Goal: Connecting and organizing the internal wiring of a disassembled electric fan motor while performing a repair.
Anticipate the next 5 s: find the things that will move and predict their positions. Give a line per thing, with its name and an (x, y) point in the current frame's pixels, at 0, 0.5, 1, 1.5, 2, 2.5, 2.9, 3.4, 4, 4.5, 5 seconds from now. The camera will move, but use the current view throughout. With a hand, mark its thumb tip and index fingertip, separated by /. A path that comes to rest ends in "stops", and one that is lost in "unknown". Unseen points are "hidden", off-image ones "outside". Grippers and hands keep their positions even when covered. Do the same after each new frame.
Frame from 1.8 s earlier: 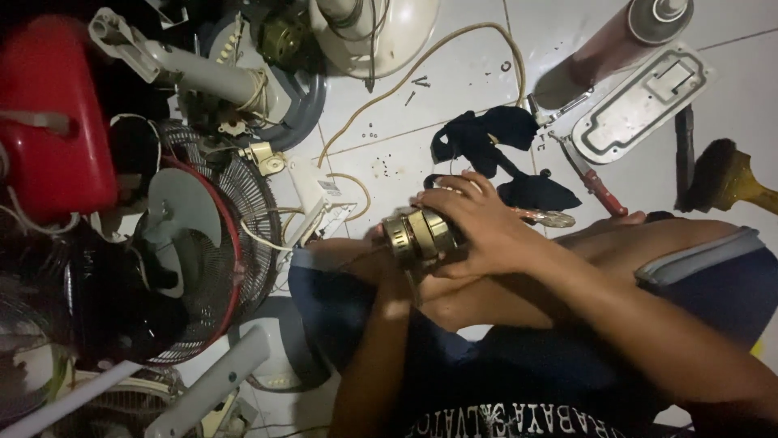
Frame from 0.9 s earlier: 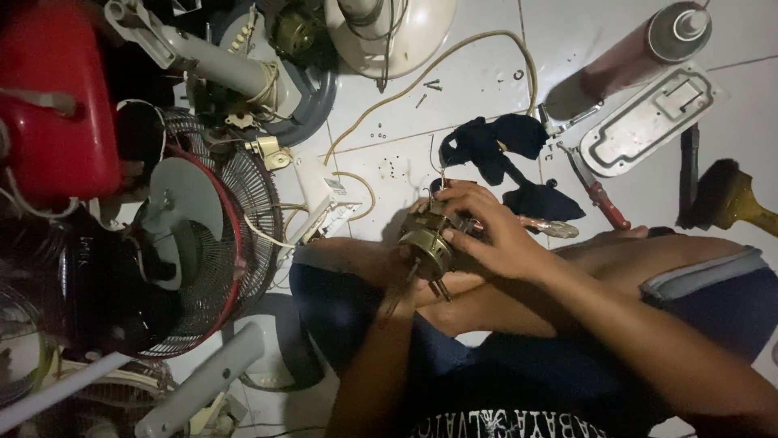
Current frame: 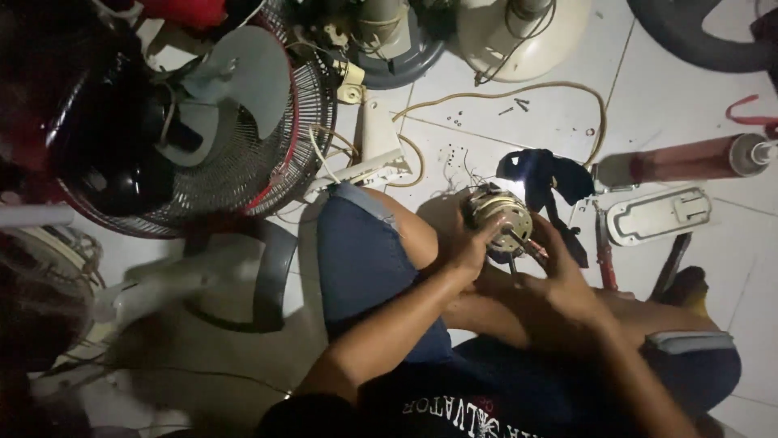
metal fan motor with shaft and wires: (498, 218) (507, 214) (532, 215) (554, 212) (560, 235) (541, 234) (527, 231) (530, 234) (524, 227) stops
left hand: (507, 213)/(478, 195) (499, 195)/(493, 197) (503, 204)/(507, 191) (531, 241)/(539, 188) (545, 248)/(544, 192) (558, 267)/(538, 198) (553, 265)/(524, 206) (547, 267)/(519, 208) (540, 257)/(512, 205) (547, 255)/(513, 202) (551, 257)/(512, 202)
right hand: (517, 281)/(535, 214) (493, 234)/(529, 195) (512, 222)/(559, 202) (562, 212)/(575, 212) (527, 253)/(603, 219) (514, 256)/(573, 224) (512, 274)/(555, 223) (551, 254)/(564, 244) (545, 240)/(569, 237) (531, 252)/(573, 246) (549, 231)/(555, 222)

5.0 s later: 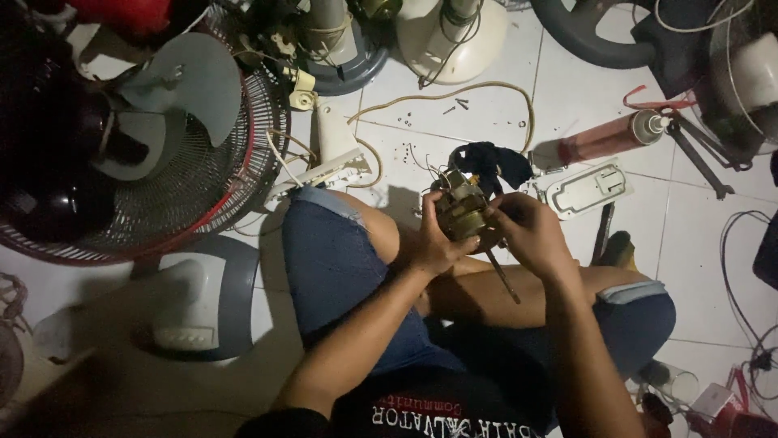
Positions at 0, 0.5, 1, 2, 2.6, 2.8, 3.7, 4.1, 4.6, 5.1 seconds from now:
left hand: (490, 239)/(453, 194) (495, 239)/(457, 191) (482, 241)/(454, 195) (490, 235)/(456, 194) (477, 216)/(455, 194) (466, 212)/(450, 196) (468, 209)/(452, 198) (463, 207)/(448, 197) stops
right hand: (488, 214)/(491, 208) (491, 206)/(492, 207) (504, 216)/(487, 202) (483, 217)/(490, 205) (490, 213)/(489, 204) (491, 211)/(486, 202) (479, 214)/(483, 199) stops

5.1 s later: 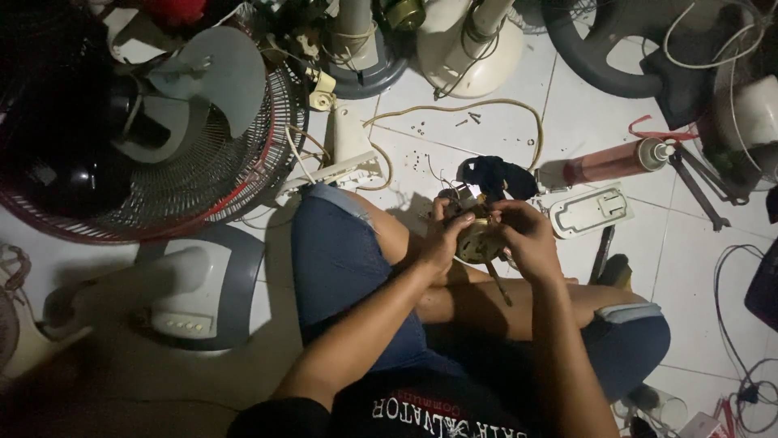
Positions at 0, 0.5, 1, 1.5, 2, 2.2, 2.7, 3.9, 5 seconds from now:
metal fan motor with shaft and wires: (475, 231) (472, 229) (472, 235) (472, 236) (468, 250) (466, 254) (465, 253) (460, 271) (466, 307)
left hand: (476, 215)/(458, 207) (469, 209)/(454, 203) (472, 215)/(457, 205) (466, 214)/(453, 204) (464, 230)/(456, 218) (464, 234)/(454, 222) (460, 229)/(445, 211) (471, 252)/(452, 226) (476, 293)/(457, 259)
right hand: (493, 230)/(492, 209) (487, 223)/(490, 216) (498, 225)/(483, 209) (502, 234)/(483, 217) (489, 254)/(487, 241) (491, 254)/(486, 242) (482, 261)/(481, 245) (477, 287)/(480, 281) (475, 323)/(481, 322)

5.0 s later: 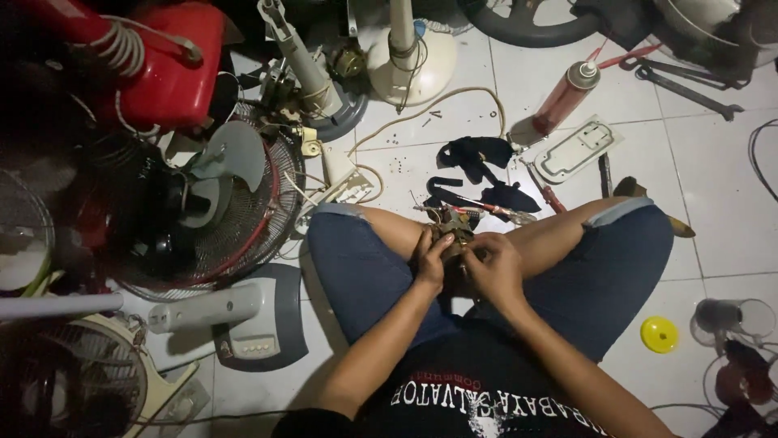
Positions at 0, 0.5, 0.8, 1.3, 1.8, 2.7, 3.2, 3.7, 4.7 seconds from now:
metal fan motor with shaft and wires: (456, 247) (459, 248) (458, 246) (459, 246) (459, 248) (459, 254) (450, 246) (439, 234) (440, 232)
left hand: (456, 232)/(441, 218) (456, 236)/(448, 225) (456, 236)/(450, 222) (453, 229)/(444, 217) (452, 236)/(443, 225) (457, 243)/(442, 234) (459, 254)/(438, 226) (440, 240)/(421, 216) (433, 247)/(421, 230)
right hand: (464, 252)/(468, 250) (471, 251)/(475, 248) (467, 251)/(470, 249) (472, 245)/(475, 247) (472, 245)/(475, 246) (470, 245)/(469, 241) (455, 255)/(452, 228) (455, 254)/(452, 232) (464, 267)/(476, 226)

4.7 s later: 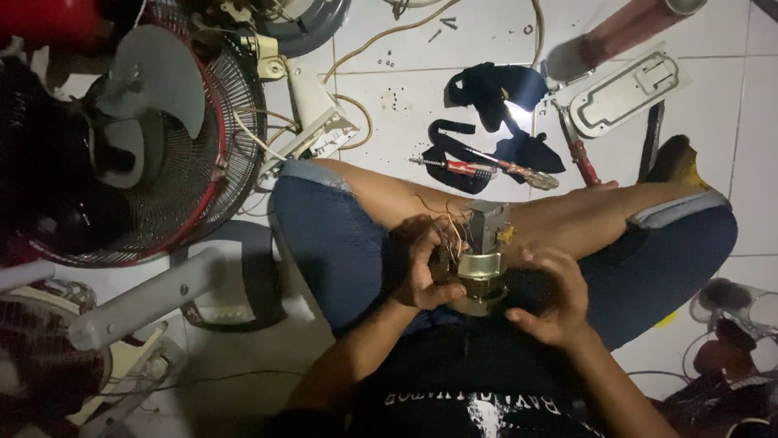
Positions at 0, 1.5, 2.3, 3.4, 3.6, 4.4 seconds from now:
metal fan motor with shaft and wires: (477, 270) (474, 273) (470, 240) (526, 192) (503, 176) (480, 164)
left hand: (466, 298)/(448, 257) (448, 293)/(451, 235) (443, 226)/(438, 195) (486, 168)/(514, 158) (467, 146)/(495, 143) (448, 139)/(473, 138)
right hand: (501, 313)/(526, 260) (492, 297)/(506, 256) (481, 274)/(495, 228) (573, 172)/(545, 159) (534, 159)/(529, 155) (481, 202)/(500, 115)

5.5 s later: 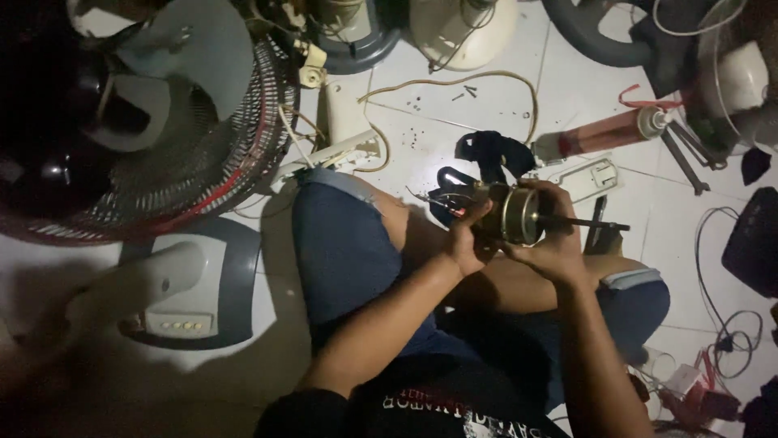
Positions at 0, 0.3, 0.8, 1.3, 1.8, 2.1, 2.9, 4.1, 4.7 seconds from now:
metal fan motor with shaft and wires: (506, 214) (515, 219) (529, 227) (533, 231) (520, 232) (523, 236) (539, 247) (537, 238) (525, 238)
left hand: (493, 191)/(496, 199) (506, 191)/(510, 205) (509, 209)/(518, 204) (508, 212)/(513, 202) (496, 214)/(510, 204) (491, 217)/(504, 202) (510, 202)/(519, 216) (505, 203)/(528, 206) (492, 212)/(515, 206)
right hand: (494, 244)/(533, 187) (499, 249)/(545, 190) (513, 259)/(549, 195) (534, 264)/(587, 200) (534, 275)/(598, 198) (520, 281)/(531, 252) (484, 256)/(497, 235) (497, 246)/(522, 189) (580, 303)/(583, 278)

